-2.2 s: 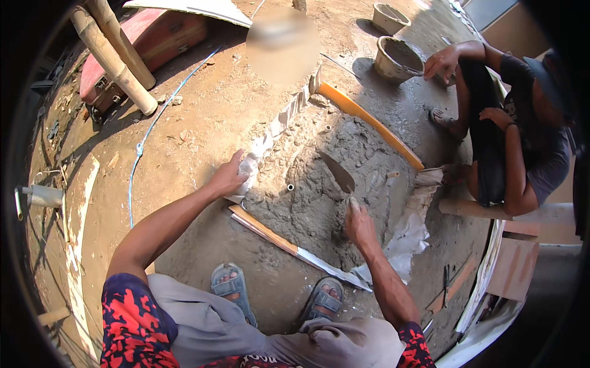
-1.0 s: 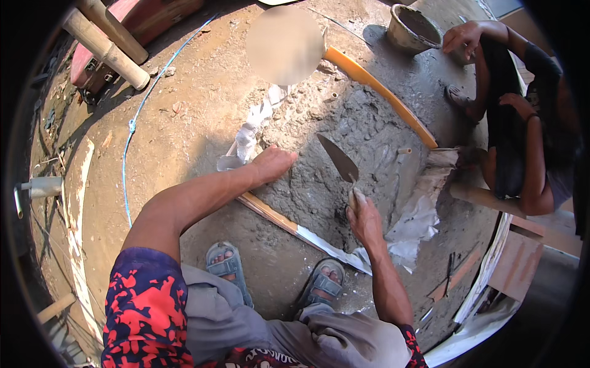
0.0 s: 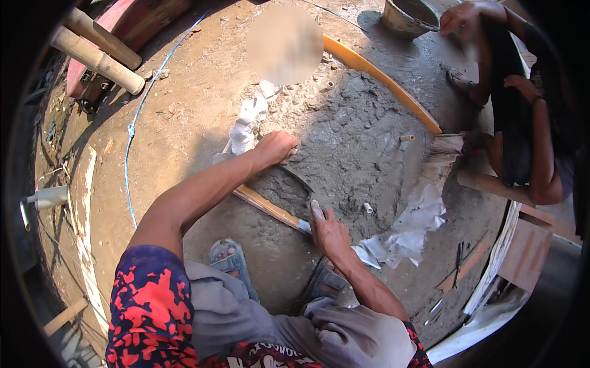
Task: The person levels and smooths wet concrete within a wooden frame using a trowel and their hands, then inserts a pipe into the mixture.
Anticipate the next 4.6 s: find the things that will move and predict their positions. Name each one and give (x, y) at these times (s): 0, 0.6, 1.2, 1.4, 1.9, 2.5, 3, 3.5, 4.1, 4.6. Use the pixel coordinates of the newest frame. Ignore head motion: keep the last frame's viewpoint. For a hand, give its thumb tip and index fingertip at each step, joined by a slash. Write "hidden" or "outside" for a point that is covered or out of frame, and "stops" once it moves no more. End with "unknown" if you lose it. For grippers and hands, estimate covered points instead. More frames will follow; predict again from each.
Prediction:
pointed metal trowel: (301, 183) (300, 192) (287, 188) (288, 187) (321, 207) (351, 218) (363, 232) (371, 239) (407, 216) (382, 245)
left hand: (295, 152)/(289, 147) (295, 152)/(291, 146) (296, 150)/(292, 145) (295, 150)/(291, 145) (292, 149)/(289, 144) (292, 150)/(287, 145) (290, 151)/(286, 144) (284, 144)/(289, 135) (287, 204)/(294, 198) (292, 218)/(297, 212)
right hand: (316, 224)/(318, 202) (324, 229)/(320, 212) (309, 223)/(305, 209) (313, 225)/(309, 207) (348, 247)/(344, 228) (378, 254)/(376, 237) (386, 269)/(385, 252) (394, 264)/(391, 256) (414, 250)/(416, 246) (410, 268)/(410, 264)

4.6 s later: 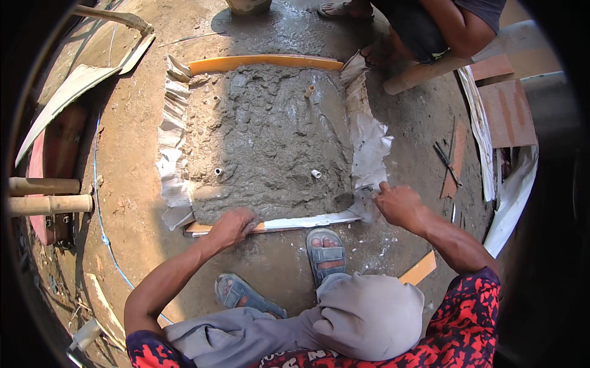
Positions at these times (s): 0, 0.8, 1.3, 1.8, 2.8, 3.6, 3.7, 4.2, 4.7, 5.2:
pointed metal trowel: (346, 198) (343, 158) (349, 182) (331, 189) (302, 126) (334, 134) (331, 150) (349, 162) (287, 125) (325, 136)
left hand: (253, 227)/(254, 219) (309, 169)/(307, 167) (307, 164)/(305, 164) (308, 163)/(305, 164) (311, 168)/(307, 168) stops
right hand: (387, 200)/(385, 196) (362, 188)/(359, 176) (373, 208)/(371, 200) (369, 215)/(357, 203) (342, 152)/(337, 143) (367, 160)/(367, 160) (364, 169)/(365, 170) (377, 179)/(375, 175) (319, 134)/(320, 133) (355, 151)/(356, 152)

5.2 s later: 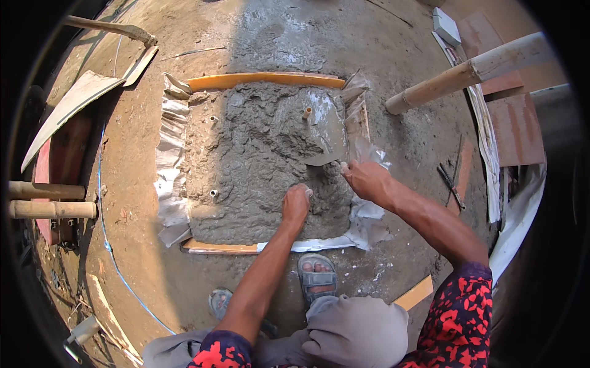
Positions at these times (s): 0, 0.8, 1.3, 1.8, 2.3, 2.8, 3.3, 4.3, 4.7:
pointed metal trowel: (324, 160) (329, 171) (348, 209) (353, 213) (343, 224) (341, 228) (339, 199) (259, 125) (276, 104)
left hand: (311, 191)/(306, 192) (309, 190)/(306, 191) (310, 189)/(306, 190) (310, 189)/(306, 190) (313, 189)/(308, 189) (311, 189)/(305, 188) (312, 190)/(306, 189) (271, 236)/(267, 233) (183, 354)/(173, 341)
right hand: (354, 177)/(356, 178) (361, 197)/(358, 192) (372, 233)/(371, 225) (380, 251)/(378, 238) (371, 253)/(365, 237) (374, 262)/(367, 242) (353, 239)/(355, 223) (287, 147)/(288, 139) (283, 131)/(286, 129)

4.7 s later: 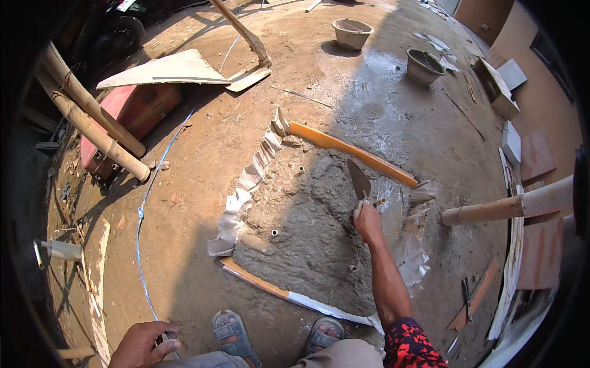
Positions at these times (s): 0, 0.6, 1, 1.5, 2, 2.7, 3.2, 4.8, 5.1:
pointed metal trowel: (360, 182) (356, 172) (346, 200) (343, 197) (323, 209) (343, 253) (325, 266) (315, 283) (335, 225)
left hand: (187, 348)/(180, 333) (181, 358)/(178, 340) (183, 356)/(178, 333) (188, 354)/(185, 333) (207, 360)/(207, 335) outside/(215, 340) (224, 365)/(235, 337) (223, 365)/(239, 338) outside/(232, 342)
right hand: (356, 208)/(359, 207) (361, 198)/(364, 195) (342, 233)/(348, 227) (352, 231)/(355, 222) (348, 239)/(345, 226) (351, 287)/(353, 278) (342, 297)/(343, 288) (338, 313)/(340, 304) (355, 259)/(358, 250)

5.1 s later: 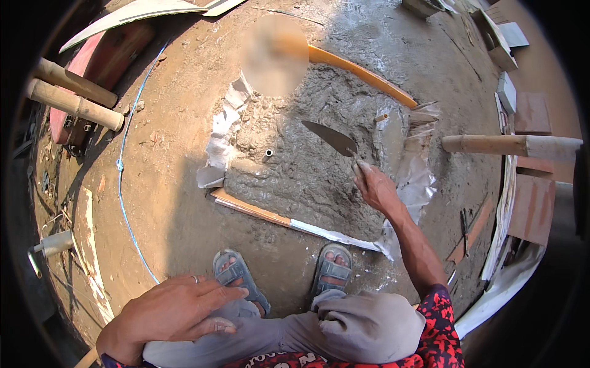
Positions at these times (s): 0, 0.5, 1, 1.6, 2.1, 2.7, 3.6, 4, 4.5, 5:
pointed metal trowel: (336, 140) (337, 118) (310, 132) (330, 128) (322, 156) (290, 184) (276, 178) (268, 144) (257, 164) (249, 176)
left hand: (235, 335)/(242, 293) (218, 346)/(213, 308) (220, 345)/(216, 306) (232, 279)/(233, 251) (274, 150)/(278, 147) (277, 151)/(280, 147) (244, 125)/(248, 115) (226, 152)/(218, 129) (215, 166)/(212, 154) (211, 190)/(210, 189)
right hand: (360, 177)/(362, 167) (359, 147)/(359, 140) (342, 154)/(342, 147) (357, 162)/(355, 150) (340, 192)/(342, 182) (302, 222)/(306, 206) (300, 212)/(303, 203) (280, 188)/(288, 180) (276, 207)/(275, 194) (286, 207)/(280, 189)

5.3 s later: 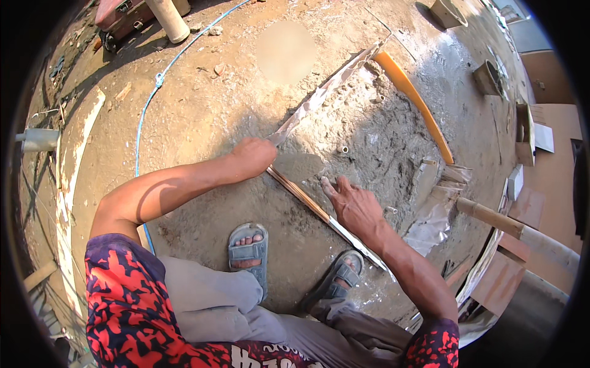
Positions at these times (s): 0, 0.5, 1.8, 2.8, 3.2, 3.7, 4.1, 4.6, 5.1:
pointed metal trowel: (301, 168) (307, 154) (314, 156) (307, 163) (303, 163) (303, 169) (303, 170) (299, 167) (311, 164)
left hand: (264, 157)/(263, 159) (263, 164)/(261, 164) (258, 171)/(262, 166) (253, 168)/(257, 166) (257, 164)/(256, 164) (264, 172)/(263, 167) (268, 170)/(267, 168) (266, 174)/(268, 170) (270, 177)/(270, 172)
right hand: (338, 199)/(330, 182) (342, 186)/(335, 173) (344, 180)/(343, 175) (326, 199)/(327, 192) (319, 192)/(321, 192) (332, 196)/(330, 196) (331, 197)/(331, 196) (328, 194)/(330, 186) (328, 206)/(329, 192)

